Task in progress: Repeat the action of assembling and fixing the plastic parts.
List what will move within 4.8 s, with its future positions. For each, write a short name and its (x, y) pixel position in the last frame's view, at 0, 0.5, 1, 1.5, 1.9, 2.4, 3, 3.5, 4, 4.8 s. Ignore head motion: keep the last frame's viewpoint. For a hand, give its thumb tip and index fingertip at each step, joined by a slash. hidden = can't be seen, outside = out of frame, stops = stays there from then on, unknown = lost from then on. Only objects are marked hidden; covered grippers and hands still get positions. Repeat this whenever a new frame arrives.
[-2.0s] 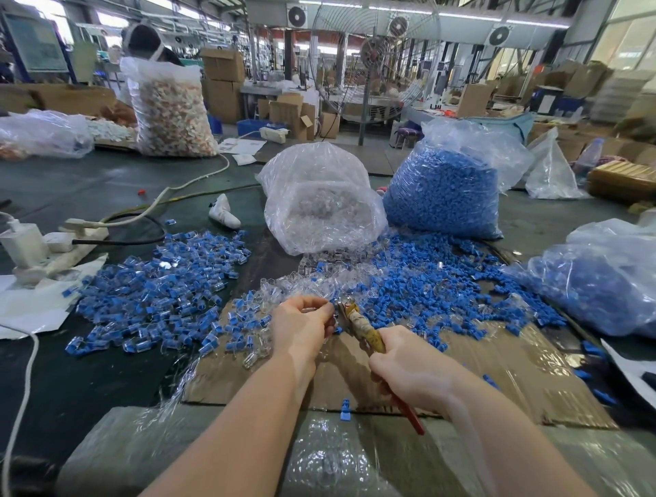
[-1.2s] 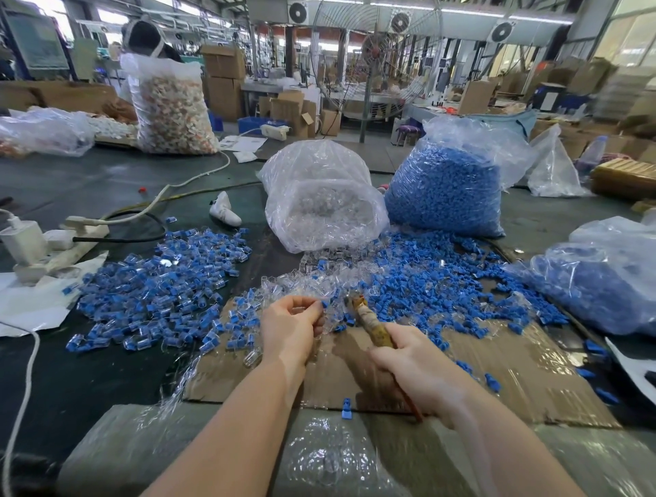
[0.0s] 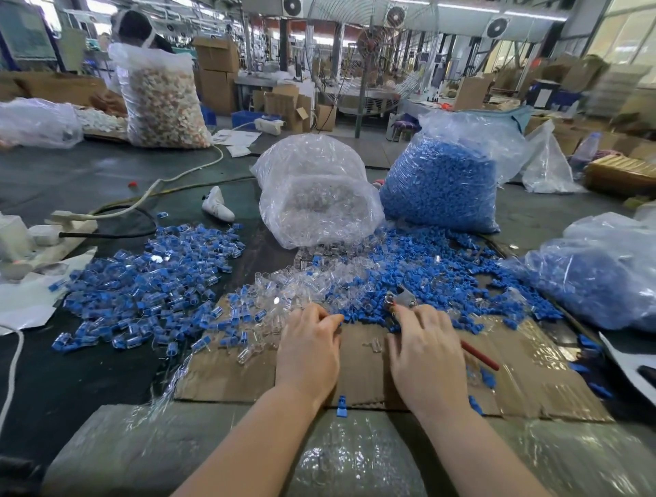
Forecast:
pliers with red and taped handles: (420, 318) (424, 337) stops
handful of clear plastic shells: hidden (341, 333) (320, 323) (317, 322) (328, 326) (337, 338) stops
handful of blue plastic inserts: hidden hidden hidden (329, 331) (353, 328) (348, 338) stops
left hand: (341, 322)/(342, 299) (349, 331)/(350, 312) (322, 319)/(328, 303) (319, 318)/(319, 306) (332, 327)/(331, 305) (338, 328)/(341, 329) (346, 340)/(352, 335) (345, 336)/(352, 329) (348, 338)/(351, 334) (346, 337)/(347, 332)
right hand: (388, 340)/(399, 315) (363, 328)/(356, 316) (347, 332)/(341, 314) (324, 323)/(327, 319) (361, 322)/(356, 317) (351, 339)/(353, 346) (349, 341)/(357, 349) (345, 344)/(347, 334) stops

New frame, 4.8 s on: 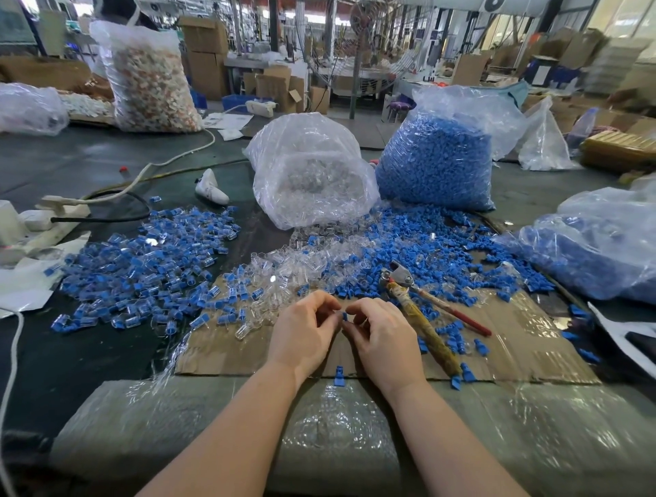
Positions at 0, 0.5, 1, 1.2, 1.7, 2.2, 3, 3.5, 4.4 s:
pliers with red and taped handles: (418, 310) (418, 310) (418, 310) (418, 310) (418, 310) (418, 310) (413, 300) (368, 307) (364, 311)
handful of clear plastic shells: (337, 317) (336, 317) (338, 314) (337, 315) (338, 315) (339, 315) (333, 302) (321, 286) (323, 289)
handful of blue plastic inserts: (344, 318) (345, 317) (344, 315) (345, 315) (345, 316) (345, 316) (339, 302) (325, 276) (326, 284)
left hand: (343, 312)/(344, 307) (342, 312)/(344, 307) (342, 311)/(345, 306) (341, 311)/(344, 307) (343, 312)/(346, 307) (344, 312)/(347, 307) (335, 301)/(335, 296) (326, 284)/(325, 281) (320, 285)/(321, 281)
right hand: (343, 320)/(345, 311) (343, 319)/(344, 309) (347, 317)/(342, 307) (347, 316)/(342, 307) (345, 315)/(342, 310) (345, 317)/(343, 310) (403, 297)/(433, 296) (361, 322)/(368, 333) (368, 328)/(364, 333)

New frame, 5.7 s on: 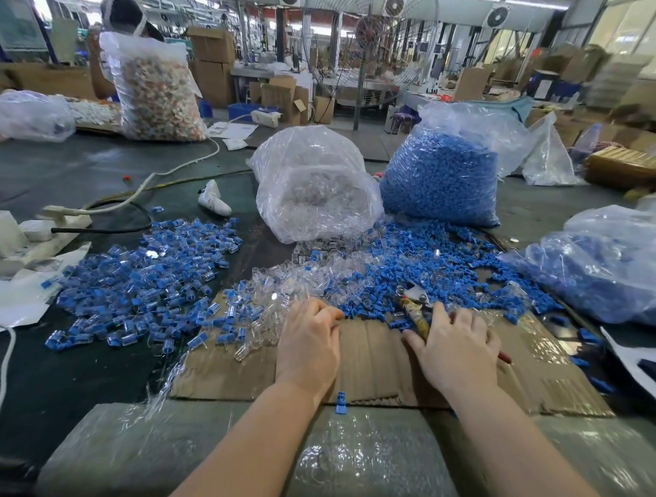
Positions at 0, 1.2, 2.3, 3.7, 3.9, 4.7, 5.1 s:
pliers with red and taped handles: (425, 324) (439, 333) stops
handful of blue plastic inserts: hidden hidden (353, 320) (363, 331) (363, 328) (355, 325) (351, 330)
left hand: (342, 318)/(344, 305) (347, 322)/(348, 305) (342, 323)/(346, 314) (342, 327)/(349, 325) (344, 328)/(349, 325) (345, 325)/(349, 326) (347, 333)/(348, 323)
right hand: (404, 323)/(440, 296) (378, 316)/(370, 306) (357, 311)/(352, 312) (368, 327)/(364, 331) (372, 325)/(366, 331) (364, 329)/(357, 320) (353, 335)/(354, 334)

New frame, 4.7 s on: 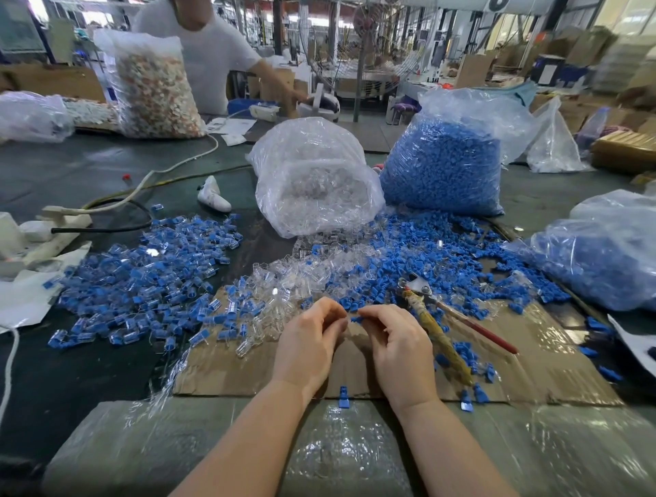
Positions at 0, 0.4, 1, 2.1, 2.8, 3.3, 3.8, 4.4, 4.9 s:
pliers with red and taped handles: (442, 325) (442, 325) (442, 325) (442, 325) (442, 325) (434, 320) (386, 310) (368, 320) (370, 320)
handful of clear plastic shells: (344, 321) (345, 324) (342, 323) (342, 324) (342, 322) (340, 319) (331, 298) (319, 292) (322, 293)
handful of blue plastic inserts: (356, 319) (352, 324) (349, 325) (348, 324) (348, 321) (345, 321) (335, 300) (323, 284) (326, 287)
left hand: (346, 318)/(350, 319) (348, 326)/(348, 316) (342, 322)/(354, 314) (343, 321)/(350, 317) (344, 322)/(350, 317) (342, 316)/(347, 312) (330, 295)/(331, 289) (315, 289)/(317, 284) (316, 288)/(318, 283)
right hand: (365, 322)/(358, 314) (354, 329)/(355, 328) (346, 333)/(345, 319) (344, 332)/(353, 337) (346, 324)/(352, 327) (421, 324)/(463, 299) (381, 318)/(393, 335) (371, 347)/(368, 345) (373, 345)/(368, 343)

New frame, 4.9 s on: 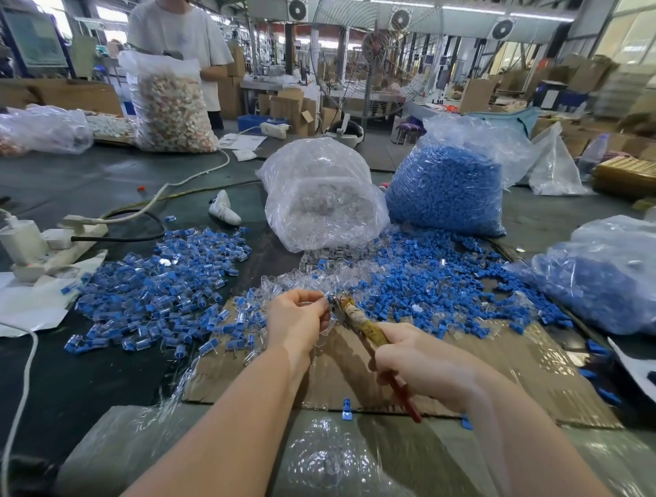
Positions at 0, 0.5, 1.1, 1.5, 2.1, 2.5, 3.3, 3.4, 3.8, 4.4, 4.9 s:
pliers with red and taped handles: (375, 335) (374, 333) (427, 330) (428, 331) (439, 338) stops
handful of clear plastic shells: hidden hidden hidden hidden hidden (338, 330) (335, 328) (337, 329) (337, 336) (342, 334) (346, 341)
left hand: (322, 302)/(324, 297) (320, 300)/(323, 294) (253, 297)/(255, 285) (343, 327)/(348, 313) (341, 326)/(343, 310) (341, 328)/(343, 312) (331, 327)/(331, 303) (335, 328)/(335, 304) (345, 340)/(348, 326) (340, 328)/(347, 325) (343, 334)/(354, 324)
right hand: (377, 359)/(373, 357) (369, 358)/(358, 345) (416, 335)/(440, 304) (411, 331)/(442, 303) (366, 319)/(366, 327) (374, 330)/(365, 332) (373, 347)/(366, 335) (372, 343)/(366, 334) (367, 344)/(363, 340) (357, 340)/(360, 344) (356, 340)/(362, 351)

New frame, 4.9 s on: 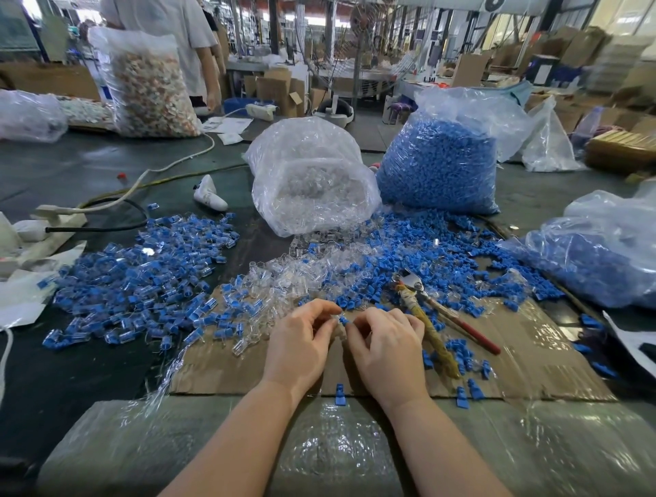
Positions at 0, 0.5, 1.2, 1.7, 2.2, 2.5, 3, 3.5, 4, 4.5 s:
pliers with red and taped handles: (434, 321) (434, 321) (434, 321) (434, 321) (423, 314) (413, 304) (368, 314) stops
handful of clear plastic shells: (337, 325) (338, 324) (337, 320) (334, 317) (334, 315) (334, 312) (320, 290) (317, 289) (319, 293) (318, 295)
handful of blue plastic inserts: (343, 321) (344, 321) (344, 320) (340, 319) (338, 313) (332, 301) (324, 282) (320, 281) (322, 287) (321, 290)
left hand: (335, 318)/(345, 308) (338, 321)/(347, 312) (338, 317)/(348, 314) (337, 313)/(342, 311) (334, 308)/(338, 303) (327, 301)/(331, 294) (318, 285)/(321, 280) (312, 282)/(317, 278) (317, 285)/(321, 281) (316, 290)/(321, 283)
right hand: (348, 324)/(354, 334) (343, 322)/(349, 329) (339, 327)/(339, 317) (381, 311)/(395, 290) (414, 322)/(448, 298) (410, 306)/(434, 306) (365, 328)/(366, 337) (369, 340)/(352, 330) (366, 335)/(368, 341) (366, 342)/(359, 340)

